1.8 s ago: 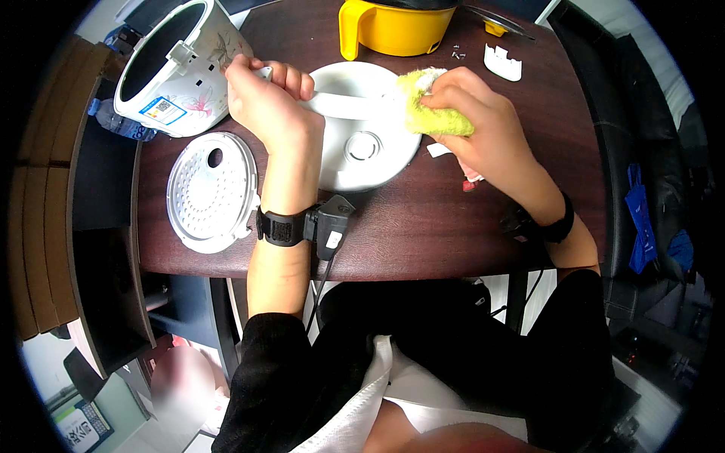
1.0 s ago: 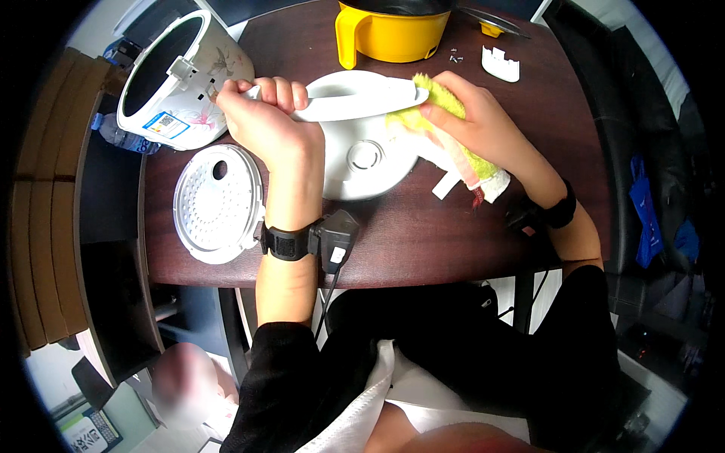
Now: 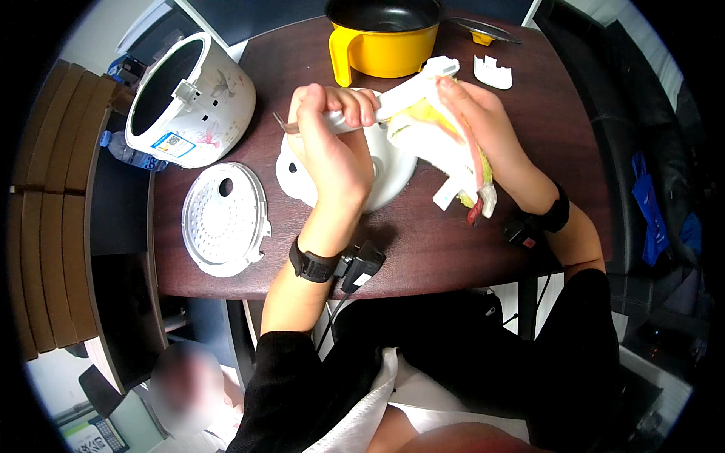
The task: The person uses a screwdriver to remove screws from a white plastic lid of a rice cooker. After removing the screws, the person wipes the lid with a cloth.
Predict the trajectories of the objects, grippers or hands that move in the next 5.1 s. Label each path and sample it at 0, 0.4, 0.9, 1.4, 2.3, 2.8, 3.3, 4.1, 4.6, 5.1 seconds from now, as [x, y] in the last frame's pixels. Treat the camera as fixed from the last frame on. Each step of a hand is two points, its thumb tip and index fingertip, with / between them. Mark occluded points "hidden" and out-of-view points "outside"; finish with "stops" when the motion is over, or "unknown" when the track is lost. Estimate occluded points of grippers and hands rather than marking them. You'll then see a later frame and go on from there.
white curved plastic handle: [379, 108] [410, 115] [447, 76] [440, 101] [451, 121] [446, 131] [454, 132] [445, 114] [438, 112] [456, 125]
green and white cloth with pink trim: [446, 140] [449, 155] [476, 118] [471, 121] [478, 119] [470, 118] [481, 124] [488, 76] [476, 76] [501, 76]
left hand: [313, 86]/[333, 110] [370, 111]/[379, 132] [407, 106]/[404, 74] [430, 139]/[419, 122] [458, 140]/[447, 138] [465, 141]/[456, 133] [465, 144]/[442, 153] [454, 129]/[443, 142] [449, 129]/[438, 138] [459, 143]/[433, 154]
right hand: [448, 78]/[426, 92] [440, 88]/[425, 105] [479, 57]/[470, 62] [474, 59]/[455, 56] [493, 48]/[463, 49] [475, 66]/[452, 64] [488, 46]/[457, 61] [485, 66]/[473, 53] [470, 81]/[463, 55] [509, 42]/[491, 28]

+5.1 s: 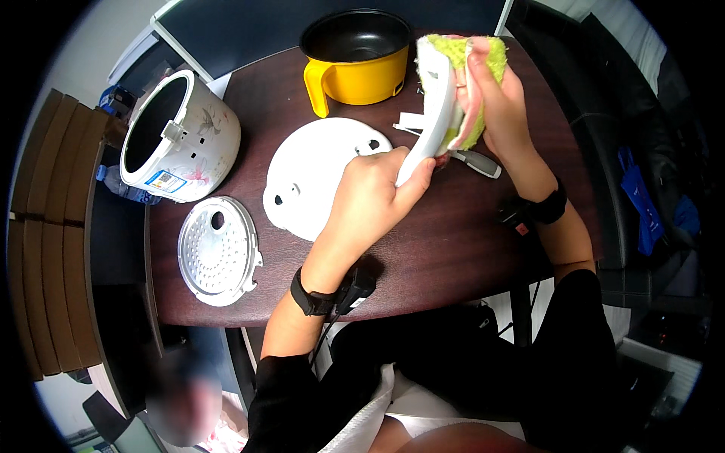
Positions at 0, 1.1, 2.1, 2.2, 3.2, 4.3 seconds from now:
white curved plastic handle: [426, 147] [441, 159] [445, 166] [445, 166] [445, 167] [449, 171]
green and white cloth with pink trim: [468, 93] [491, 107] [500, 107] [499, 108] [504, 106] [494, 116]
left hand: [430, 165]/[407, 178] [440, 177]/[417, 189] [432, 186]/[409, 186] [433, 186]/[410, 186] [435, 186]/[413, 189] [444, 190]/[420, 196]
right hand: [473, 58]/[455, 46] [481, 47]/[472, 48] [487, 62]/[481, 62] [485, 62]/[480, 64] [501, 43]/[496, 53] [488, 48]/[480, 54]

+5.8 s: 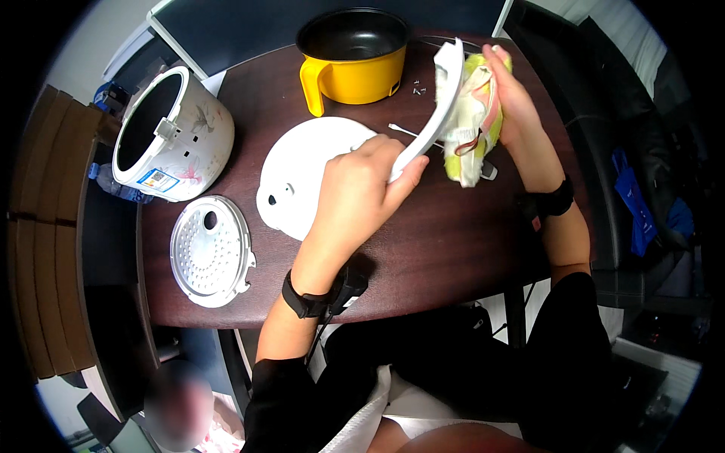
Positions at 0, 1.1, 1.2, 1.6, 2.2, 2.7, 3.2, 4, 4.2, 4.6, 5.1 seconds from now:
white curved plastic handle: [421, 143] [423, 152] [416, 150] [418, 146] [437, 163] [440, 165] [404, 142] [413, 152] [373, 116] [339, 112] [317, 111]
green and white cloth with pink trim: [473, 116] [472, 119] [460, 130] [457, 140] [491, 143] [495, 144] [502, 83] [459, 121] [469, 110] [425, 167] [382, 153]
left hand: [421, 164]/[397, 167] [424, 170]/[397, 177] [421, 168]/[394, 175] [425, 165]/[407, 172] [437, 179]/[412, 188] [439, 184]/[416, 191] [410, 158]/[382, 168] [411, 167]/[384, 171] [393, 132]/[375, 150] [385, 134]/[359, 134] [362, 124]/[339, 129]
right hand: [485, 47]/[469, 49] [478, 68]/[460, 70] [473, 71]/[456, 71] [463, 70]/[431, 76] [470, 65]/[441, 71] [466, 71]/[444, 73] [510, 46]/[497, 35] [442, 116]/[443, 101] [498, 57]/[474, 57] [437, 94]/[402, 107] [408, 135]/[398, 104]

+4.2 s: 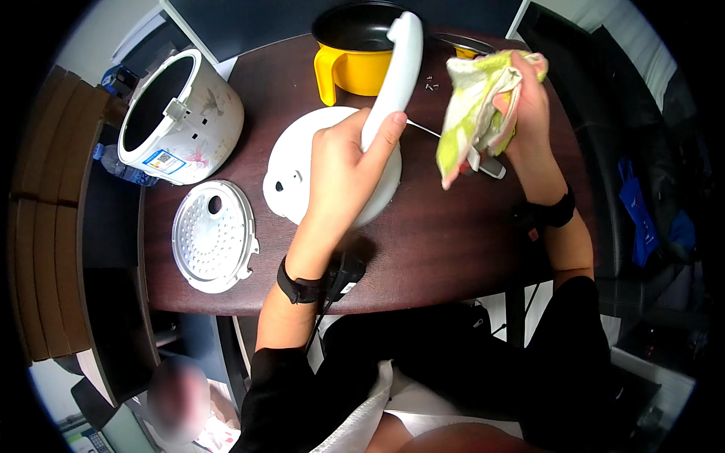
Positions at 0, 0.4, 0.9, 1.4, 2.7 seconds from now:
white curved plastic handle: [387, 106] [353, 100] [331, 98] [341, 98] [341, 95]
green and white cloth with pink trim: [481, 108] [436, 160] [393, 144] [427, 151] [431, 143]
left hand: [407, 124]/[387, 141] [398, 125]/[372, 124] [375, 113]/[353, 117] [407, 134]/[376, 117] [391, 123]/[369, 115]
right hand: [513, 57]/[489, 56] [452, 89]/[415, 100] [420, 128]/[412, 97] [463, 106]/[447, 100] [455, 87]/[432, 79]

